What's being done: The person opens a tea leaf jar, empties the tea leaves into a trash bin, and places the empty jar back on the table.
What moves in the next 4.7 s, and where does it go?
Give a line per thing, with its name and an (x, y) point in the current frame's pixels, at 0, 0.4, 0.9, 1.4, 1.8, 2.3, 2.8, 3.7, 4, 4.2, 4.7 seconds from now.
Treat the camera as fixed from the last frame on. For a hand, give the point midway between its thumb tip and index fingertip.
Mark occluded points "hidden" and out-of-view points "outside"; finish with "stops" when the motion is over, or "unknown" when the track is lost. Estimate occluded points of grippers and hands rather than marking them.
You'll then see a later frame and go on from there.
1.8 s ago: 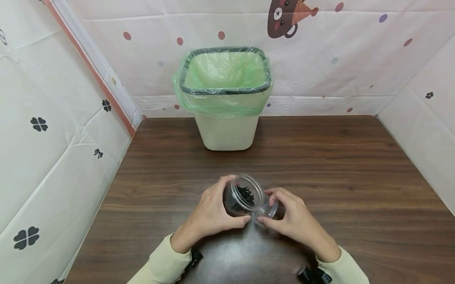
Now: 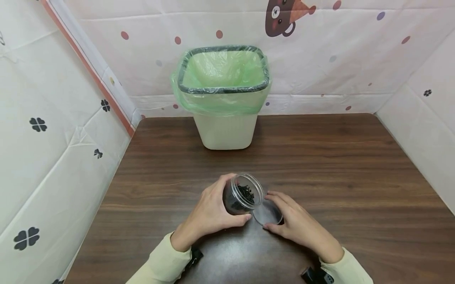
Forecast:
clear plastic jar: (242, 194) (241, 194) (240, 190) (239, 188) (238, 185) (236, 181) (234, 178) (231, 173) (230, 172) (228, 170) (225, 167)
dark tea leaves: (242, 196) (241, 195) (240, 193) (239, 190) (238, 188) (236, 185) (233, 182) (230, 177) (229, 176) (227, 174) (225, 171)
left hand: (245, 197) (244, 197) (243, 194) (242, 191) (241, 188) (239, 185) (238, 182) (235, 177) (233, 175) (232, 173) (229, 170)
right hand: (267, 214) (267, 211) (268, 201) (269, 196) (269, 189) (271, 179) (271, 172) (267, 162) (267, 160) (267, 158) (271, 155)

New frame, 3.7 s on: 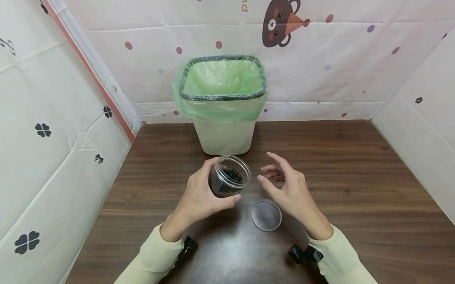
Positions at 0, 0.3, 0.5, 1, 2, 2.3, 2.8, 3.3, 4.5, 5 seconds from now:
clear plastic jar: (230, 177) (229, 176) (227, 174) (224, 171) (220, 166) (218, 164) (215, 160) (212, 158) (202, 144) (195, 137)
dark tea leaves: (229, 181) (228, 179) (226, 178) (224, 175) (220, 170) (218, 168) (215, 164) (212, 161) (202, 148) (195, 142)
left hand: (234, 180) (232, 178) (231, 177) (228, 174) (224, 169) (222, 166) (220, 162) (216, 160) (206, 145) (200, 137)
right hand: (264, 166) (265, 164) (265, 162) (269, 159) (272, 152) (272, 149) (272, 141) (272, 134) (273, 121) (269, 115)

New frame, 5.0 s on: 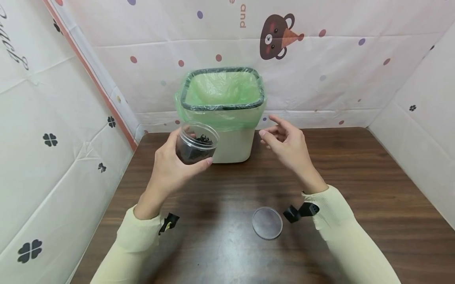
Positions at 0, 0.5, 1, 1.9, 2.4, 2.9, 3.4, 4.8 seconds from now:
clear plastic jar: (197, 144) (193, 139) (190, 133) (187, 124) (184, 124) (182, 122) (183, 118) (180, 106)
dark tea leaves: (196, 148) (192, 145) (189, 139) (186, 131) (182, 131) (181, 129) (181, 126) (176, 115)
left hand: (201, 143) (196, 139) (194, 131) (190, 124) (187, 123) (185, 122) (187, 117) (181, 104)
right hand: (267, 123) (266, 115) (265, 110) (261, 106) (262, 101) (261, 96) stops

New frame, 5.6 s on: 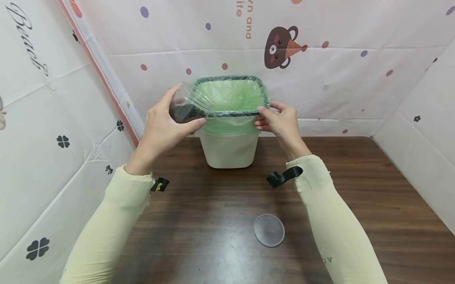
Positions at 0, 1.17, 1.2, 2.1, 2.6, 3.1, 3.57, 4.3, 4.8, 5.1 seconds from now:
clear plastic jar: (189, 104) (188, 99) (188, 99) (189, 91) (190, 88) (193, 86) (194, 85) (197, 84) (200, 85) (200, 87)
dark tea leaves: (186, 112) (185, 107) (186, 106) (184, 98) (185, 95) (186, 94) (187, 93) (191, 92) (193, 92) (194, 93)
left hand: (193, 100) (188, 98) (188, 98) (191, 87) (195, 83) (192, 84) (192, 83) (198, 80) (200, 82) (199, 84)

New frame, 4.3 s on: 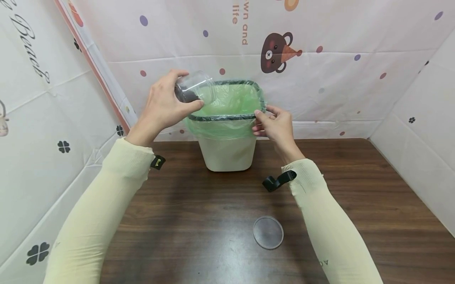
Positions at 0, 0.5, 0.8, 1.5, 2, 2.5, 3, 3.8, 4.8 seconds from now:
clear plastic jar: (195, 89) (197, 90) (198, 91) (200, 91) (200, 92) (201, 93) (201, 93) (203, 93) (207, 93)
dark tea leaves: (188, 96) (191, 97) (192, 98) (195, 97) (194, 96) (196, 97) (197, 98) (206, 108) (209, 111)
left hand: (195, 85) (198, 86) (197, 88) (200, 89) (201, 88) (202, 89) (198, 88) (204, 88) (214, 78)

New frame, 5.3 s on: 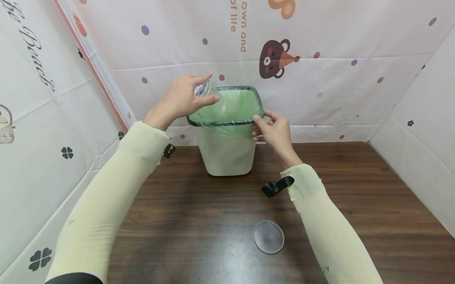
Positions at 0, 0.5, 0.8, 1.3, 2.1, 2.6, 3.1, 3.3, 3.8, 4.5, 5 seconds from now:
clear plastic jar: (208, 95) (214, 95) (218, 94) (217, 95) (210, 97) (208, 99) (209, 104) (210, 107) (210, 112) (208, 118) (209, 128)
left hand: (216, 84) (222, 86) (227, 86) (221, 86) (212, 90) (210, 93) (210, 100) (208, 104) (205, 110) (203, 118) (203, 126)

